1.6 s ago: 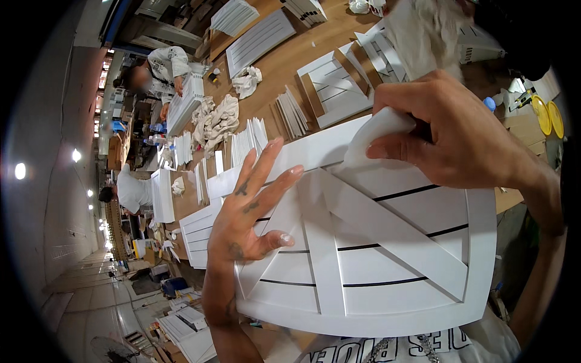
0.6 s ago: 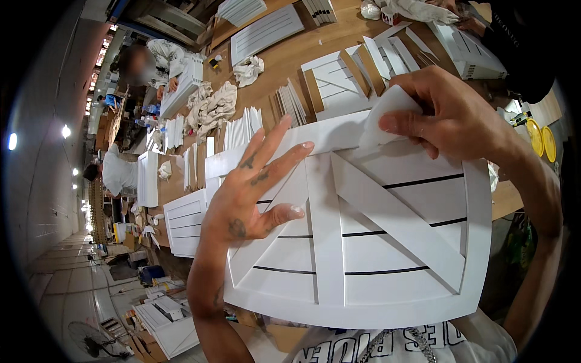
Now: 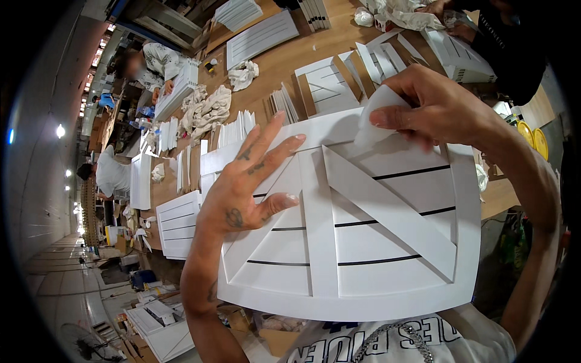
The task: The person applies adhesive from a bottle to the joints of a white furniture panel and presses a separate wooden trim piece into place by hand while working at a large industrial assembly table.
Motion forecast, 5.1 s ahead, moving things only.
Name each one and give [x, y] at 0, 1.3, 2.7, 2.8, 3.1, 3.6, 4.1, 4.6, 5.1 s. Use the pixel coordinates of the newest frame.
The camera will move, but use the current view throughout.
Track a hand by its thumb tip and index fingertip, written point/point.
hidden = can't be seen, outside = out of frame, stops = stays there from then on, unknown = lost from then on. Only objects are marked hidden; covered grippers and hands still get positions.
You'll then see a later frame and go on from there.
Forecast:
small white glue bottle: [379, 115] [499, 190] [459, 189] [459, 189] [468, 196] [468, 196] [468, 196] hidden hidden
left hand: [300, 210]/[302, 138] [313, 231]/[328, 171] [319, 203]/[318, 166] [321, 203]/[318, 165] [311, 193]/[319, 162] [305, 191]/[300, 159] [311, 195]/[307, 162] [311, 192]/[312, 148] [319, 173]/[319, 138]
right hand: [370, 123]/[392, 127] [504, 195]/[498, 187] [458, 197]/[464, 190] [459, 198]/[465, 191] [495, 192]/[498, 184] [376, 256]/[374, 215] [361, 229]/[354, 199] [376, 233]/[370, 200] [373, 236]/[372, 187]

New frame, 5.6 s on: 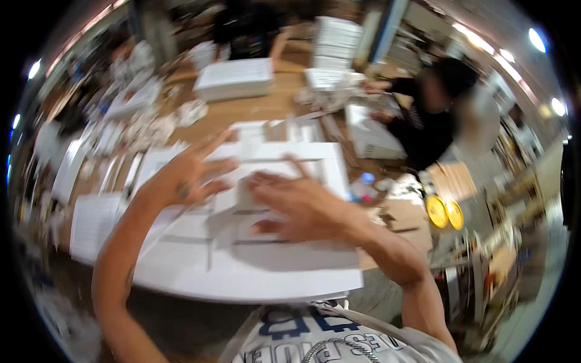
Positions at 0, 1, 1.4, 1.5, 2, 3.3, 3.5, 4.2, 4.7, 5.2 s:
left hand: [225, 190]/[230, 169] [222, 191]/[221, 167] [222, 196]/[223, 168] [221, 196]/[222, 167] [222, 199]/[223, 168] [232, 193]/[231, 167] [225, 168]/[224, 148] [198, 133]/[190, 137] [197, 137]/[190, 137] [188, 132]/[183, 140]
right hand: [254, 231]/[259, 196] [236, 201]/[245, 192] [237, 196]/[246, 197] [237, 196]/[246, 197] [239, 197]/[247, 197] [250, 200]/[246, 178] [248, 201]/[246, 180] [249, 199]/[248, 180] [241, 204]/[246, 181] [232, 204]/[253, 191]

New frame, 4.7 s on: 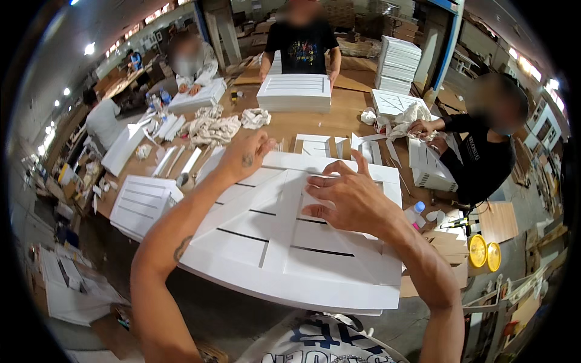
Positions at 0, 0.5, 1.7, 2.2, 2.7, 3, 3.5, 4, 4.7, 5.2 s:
white cross-braced furniture panel: [285, 225] [285, 225] [285, 225] [285, 225] [285, 225] [285, 225] [282, 224] [273, 227] [282, 225] [290, 231]
left hand: [269, 142]/[261, 141] [261, 136]/[253, 142] [264, 132]/[255, 142] [273, 134]/[261, 145] [274, 131]/[263, 149] [274, 132]/[264, 147] [212, 134]/[221, 142] [181, 222]/[190, 194] [204, 280]/[197, 235] [200, 284]/[195, 244]
right hand: [305, 212]/[313, 192] [296, 211]/[316, 202] [298, 210]/[320, 204] [312, 205]/[314, 194] [312, 203]/[315, 192] [313, 204]/[315, 192] [323, 199]/[317, 188] [330, 200]/[316, 187] [337, 198]/[325, 185] [331, 200]/[327, 191]

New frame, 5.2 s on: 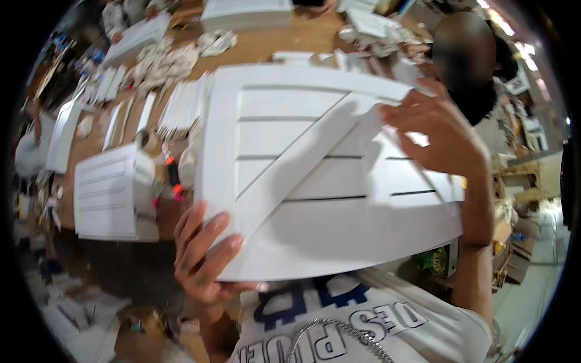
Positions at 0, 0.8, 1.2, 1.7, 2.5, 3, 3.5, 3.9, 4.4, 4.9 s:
left hand: [273, 291]/[239, 237] [265, 298]/[209, 238] [251, 290]/[208, 233] [243, 285]/[211, 230] [241, 285]/[211, 233] [242, 283]/[213, 233] [253, 290]/[214, 235] [254, 288]/[217, 234] [269, 280]/[227, 233] [270, 283]/[227, 235]
right hand: [407, 134]/[396, 122] [409, 133]/[393, 118] [411, 141]/[392, 133] [405, 141]/[394, 135] [404, 135]/[406, 138] [401, 127]/[399, 130] [411, 131]/[388, 127] [410, 130]/[387, 126] [420, 130]/[394, 121] [419, 129]/[395, 119]

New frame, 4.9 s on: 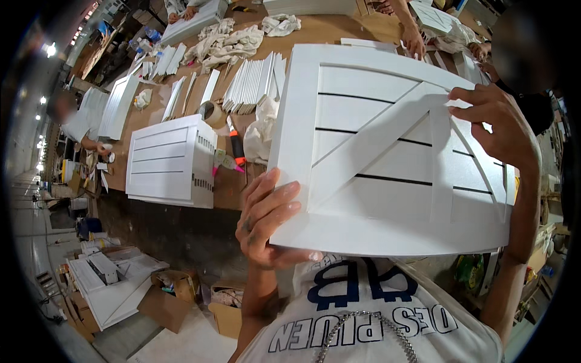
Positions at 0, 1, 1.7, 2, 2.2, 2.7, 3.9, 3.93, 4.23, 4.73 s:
white cross-braced furniture panel: [413, 154] [416, 153] [414, 149] [418, 154] [418, 154] [418, 154] [420, 150] [422, 150] [451, 139] [497, 149]
left hand: [327, 258]/[294, 205] [303, 255]/[275, 199] [313, 218]/[304, 148] [401, 194]/[395, 124] [387, 174]/[400, 102] [404, 148]/[411, 97] [206, 193]/[245, 124] [200, 191]/[244, 123] [136, 120]/[236, 82] [72, 216]/[164, 57]
right hand: [479, 124]/[457, 112] [467, 121]/[454, 118] [449, 111]/[452, 110] [447, 103]/[453, 106] [450, 110]/[439, 106] [471, 122]/[441, 114] [524, 178]/[502, 149] [527, 177]/[503, 149] [550, 165]/[520, 135] unknown

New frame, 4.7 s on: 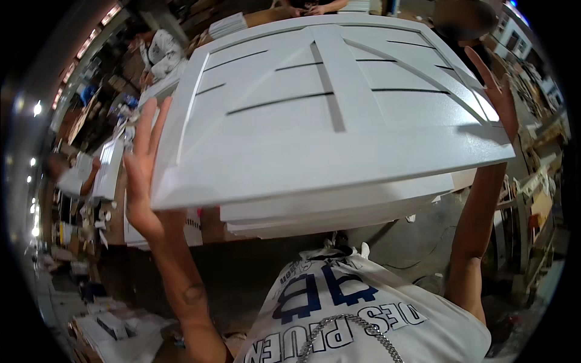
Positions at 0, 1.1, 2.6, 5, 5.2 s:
white cross-braced furniture panel: [340, 91] [299, 142] [333, 142] stops
small white glue bottle: hidden [424, 175] [486, 201] [458, 109] [448, 104]
left hand: [120, 156]/[158, 108] [198, 218]/[191, 206] [296, 145]/[300, 106] [370, 140]/[354, 107] [368, 143]/[351, 112]
right hand: [504, 79]/[468, 52] [420, 178]/[429, 174] [487, 200]/[485, 187] [456, 114]/[456, 104] [445, 115]/[444, 103]

